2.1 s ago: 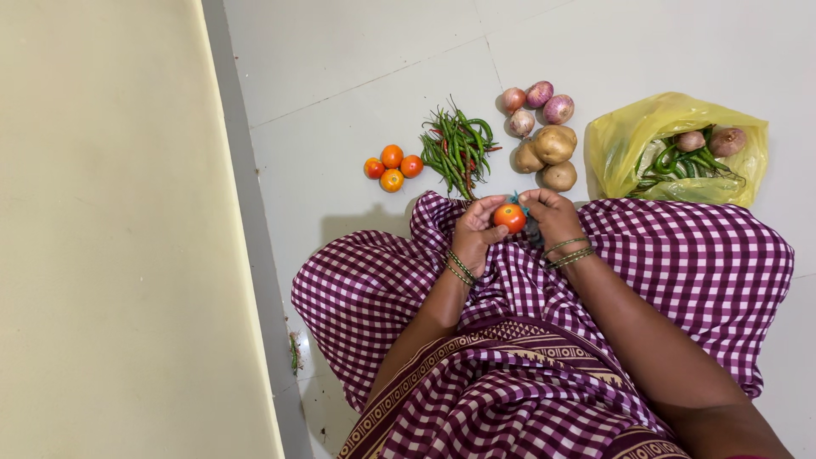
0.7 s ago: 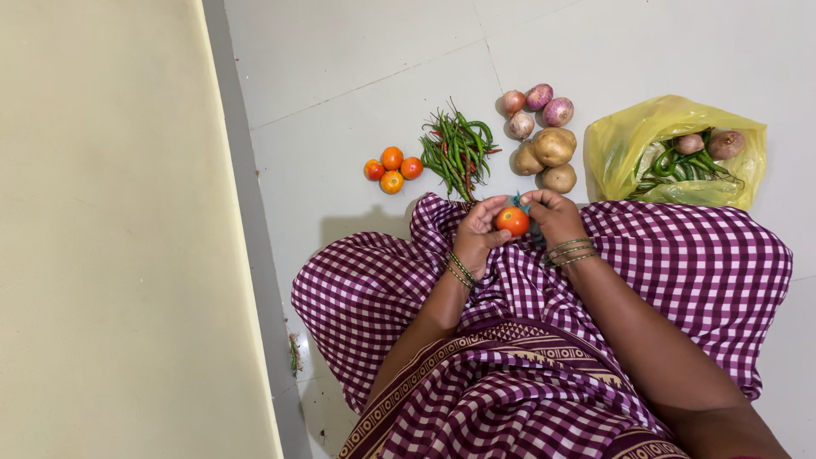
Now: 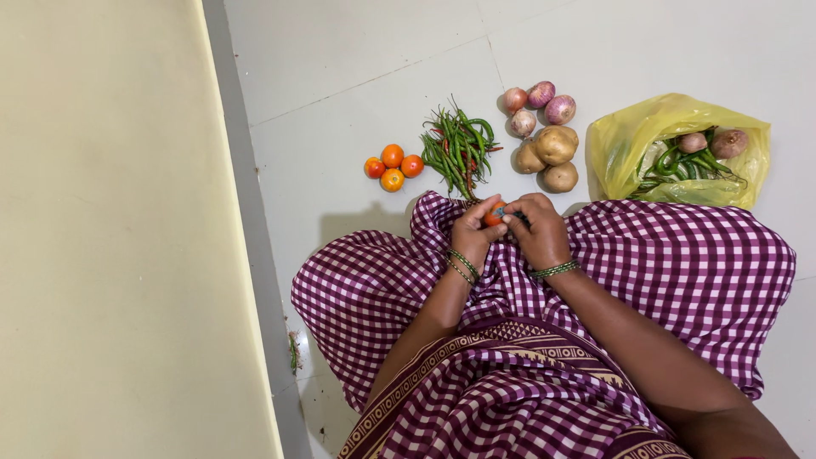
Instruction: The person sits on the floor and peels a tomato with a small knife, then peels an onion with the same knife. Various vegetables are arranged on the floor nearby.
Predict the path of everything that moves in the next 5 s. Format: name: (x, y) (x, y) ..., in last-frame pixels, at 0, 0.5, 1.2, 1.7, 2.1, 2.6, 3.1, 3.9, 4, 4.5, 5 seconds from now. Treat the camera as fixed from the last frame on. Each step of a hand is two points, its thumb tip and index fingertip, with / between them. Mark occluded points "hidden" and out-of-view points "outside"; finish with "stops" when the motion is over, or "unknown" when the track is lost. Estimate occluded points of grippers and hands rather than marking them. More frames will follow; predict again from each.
red tomato: (496, 215) (509, 223) (495, 211) (509, 222) (505, 210) (496, 217) (510, 224) (495, 211) (495, 216) (508, 220) (494, 207)
small blue cloth: (506, 214) (518, 209) (510, 215) (516, 210) (524, 210) (506, 214) (517, 208) (505, 210) (504, 212) (518, 207) (511, 218)
right hand: (507, 219)/(511, 209) (520, 202)/(519, 203) (511, 213)/(518, 208) (517, 205)/(519, 205) (526, 200)/(523, 200) (508, 217)/(512, 209) (521, 201)/(517, 204) (509, 216)/(511, 205) (508, 216)/(508, 206) (523, 201)/(519, 201) (511, 215)/(515, 211)

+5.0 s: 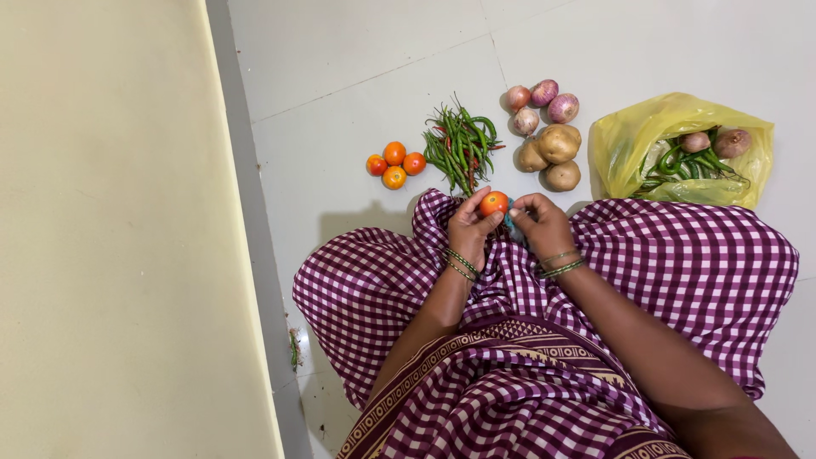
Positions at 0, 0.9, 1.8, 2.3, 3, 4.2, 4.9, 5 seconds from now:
red tomato: (493, 205) (506, 213) (507, 220) (504, 206) (508, 218) (506, 216) (502, 204) (495, 204)
left hand: (501, 214)/(488, 188) (507, 221)/(496, 194) (512, 229)/(509, 196) (506, 218)/(499, 190) (514, 229)/(510, 194) (510, 225)/(508, 196) (502, 210)/(495, 191) (503, 210)/(493, 188)
right hand: (511, 213)/(515, 209) (525, 200)/(518, 199) (519, 204)/(516, 201) (524, 201)/(521, 198) (527, 208)/(515, 198) (525, 210)/(515, 201) (522, 205)/(521, 200) (516, 210)/(520, 201)

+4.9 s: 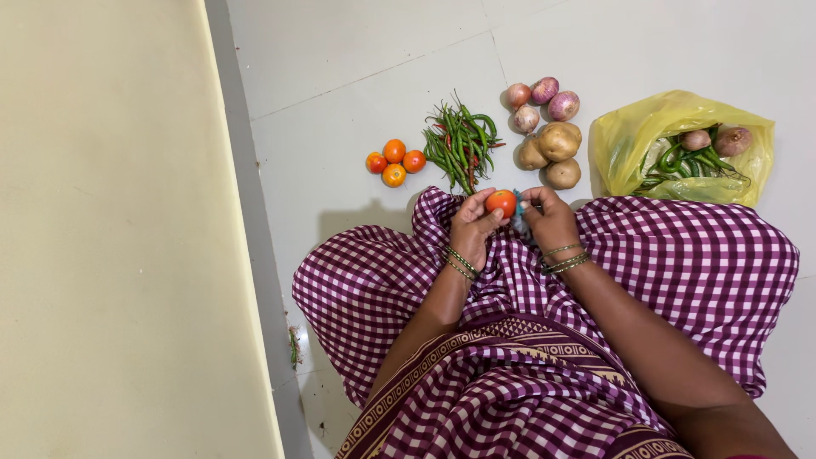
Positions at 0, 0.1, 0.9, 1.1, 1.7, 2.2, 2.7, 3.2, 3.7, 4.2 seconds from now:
left hand: (502, 210)/(494, 191) (502, 210)/(492, 188) (510, 219)/(502, 191) (503, 212)/(498, 188) (510, 223)/(507, 193) (510, 218)/(503, 191) (504, 211)/(500, 190) (512, 224)/(507, 194) (503, 214)/(495, 188) (508, 218)/(503, 191)

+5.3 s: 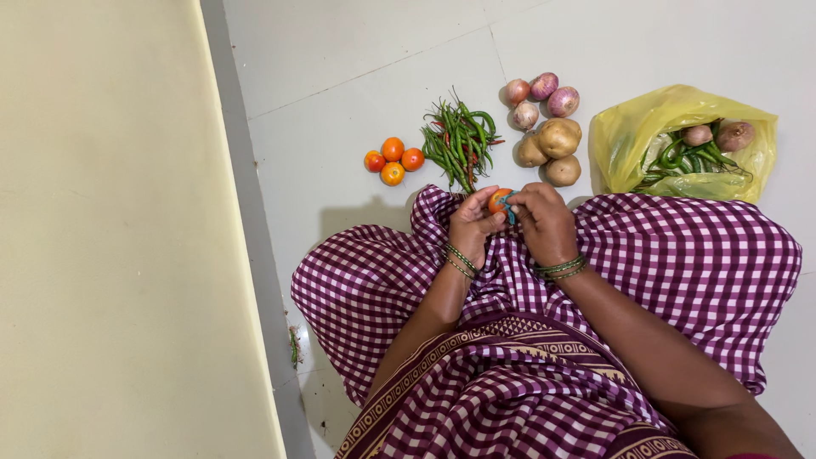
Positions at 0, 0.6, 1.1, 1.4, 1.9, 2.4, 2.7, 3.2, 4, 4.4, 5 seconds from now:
small blue cloth: (509, 208) (530, 200) (506, 208) (519, 204) (523, 206) (507, 211) (521, 205) (516, 211) (526, 201) (511, 207) (527, 200)
right hand: (515, 208)/(514, 199) (532, 194)/(525, 191) (519, 211)/(510, 203) (531, 205)/(516, 196) (524, 202)/(524, 195) (518, 212)/(507, 203) (527, 200)/(518, 197) (518, 209)/(520, 202) (528, 199)/(520, 194) (516, 208)/(519, 198) (534, 201)/(523, 193)

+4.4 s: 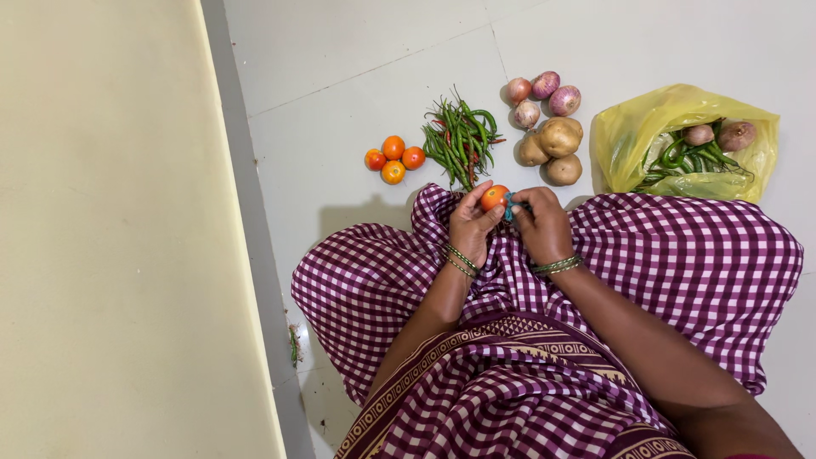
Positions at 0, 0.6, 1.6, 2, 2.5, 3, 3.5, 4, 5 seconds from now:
red tomato: (495, 199) (512, 210) (510, 213) (506, 204) (497, 202) (508, 209) (497, 200) (508, 213) (499, 209)
small blue cloth: (510, 207) (526, 200) (520, 203) (524, 203) (506, 204) (526, 201) (515, 209) (519, 204) (508, 209)
left hand: (501, 208)/(490, 183) (511, 217)/(506, 189) (513, 222)/(506, 190) (503, 212)/(493, 192) (504, 212)/(495, 192) (510, 216)/(497, 191) (503, 209)/(492, 186) (512, 222)/(507, 194) (510, 222)/(505, 191)
right hand: (515, 208)/(518, 197) (533, 201)/(522, 193) (530, 201)/(516, 193) (524, 200)/(522, 195) (514, 207)/(511, 198) (526, 196)/(518, 194) (518, 208)/(522, 201) (527, 200)/(517, 194) (518, 209)/(509, 200)

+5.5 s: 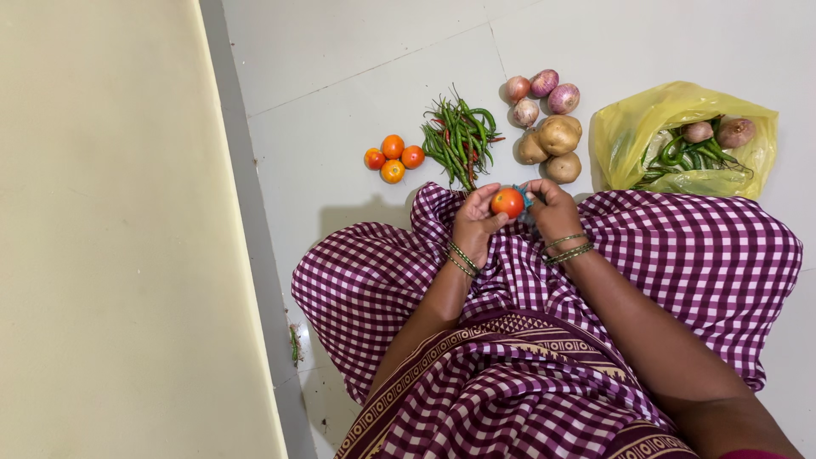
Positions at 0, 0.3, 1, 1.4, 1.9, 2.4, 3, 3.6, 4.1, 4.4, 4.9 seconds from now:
red tomato: (506, 203) (494, 199) (483, 196) (382, 151) (386, 156) stops
small blue cloth: (525, 200) (511, 206) (513, 213) (516, 215) (511, 222) (516, 216) outside (723, 157) (627, 191) (549, 194) hidden
brownish pink onion: (734, 133) (734, 133) (734, 133) (734, 133) (734, 133) (734, 133) (734, 133) (732, 148) (604, 187) (492, 241) hidden
left hand: (508, 214)/(500, 186) (502, 207)/(493, 183) (492, 202)/(480, 180) (390, 157)/(379, 137) (387, 172)/(383, 160) (402, 163)/(375, 145) (373, 168)/(352, 149) (397, 190)/(385, 171) (497, 212)/(498, 198) (485, 206)/(506, 215) (466, 197)/(475, 190)
right hand: (525, 197)/(522, 190) (515, 207)/(519, 197) (517, 209)/(513, 205) (519, 210)/(516, 206) (511, 218)/(508, 212) (519, 211)/(515, 206) (808, 111)/outside (720, 158)/(718, 148) (595, 213)/(594, 179) (530, 206)/(530, 185) (481, 235)/(468, 209)

